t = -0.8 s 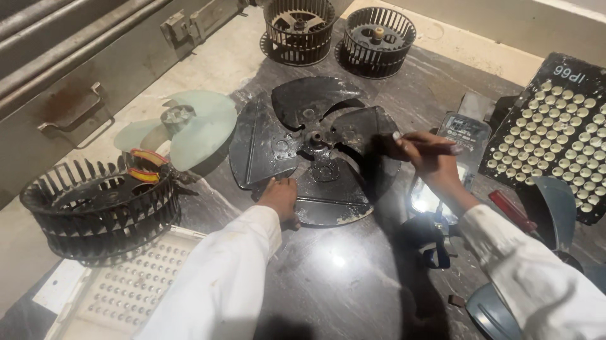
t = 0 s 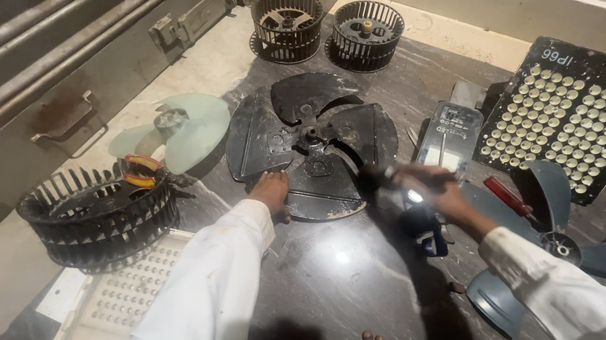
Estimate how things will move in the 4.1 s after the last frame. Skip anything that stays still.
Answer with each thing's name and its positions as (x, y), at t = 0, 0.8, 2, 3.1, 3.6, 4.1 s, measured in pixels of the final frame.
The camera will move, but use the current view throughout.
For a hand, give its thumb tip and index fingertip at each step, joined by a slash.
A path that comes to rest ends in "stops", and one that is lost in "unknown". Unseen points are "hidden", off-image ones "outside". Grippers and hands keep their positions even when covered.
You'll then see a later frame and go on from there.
black four-blade fan propeller: (311, 139) (310, 139) (305, 139) (304, 139) (302, 141) (291, 150)
paintbrush with dark red handle: (405, 177) (384, 182) (394, 190) (399, 211) (415, 174) (378, 223)
left hand: (286, 222)/(282, 169) (275, 219)/(275, 168) (271, 181)/(271, 158) (352, 212)/(340, 202) (337, 210)/(331, 206) (306, 233)/(297, 223)
right hand: (399, 186)/(392, 183) (382, 187)/(378, 185) (385, 191)/(377, 187) (393, 202)/(387, 199) (414, 172)/(405, 170) (375, 213)/(367, 208)

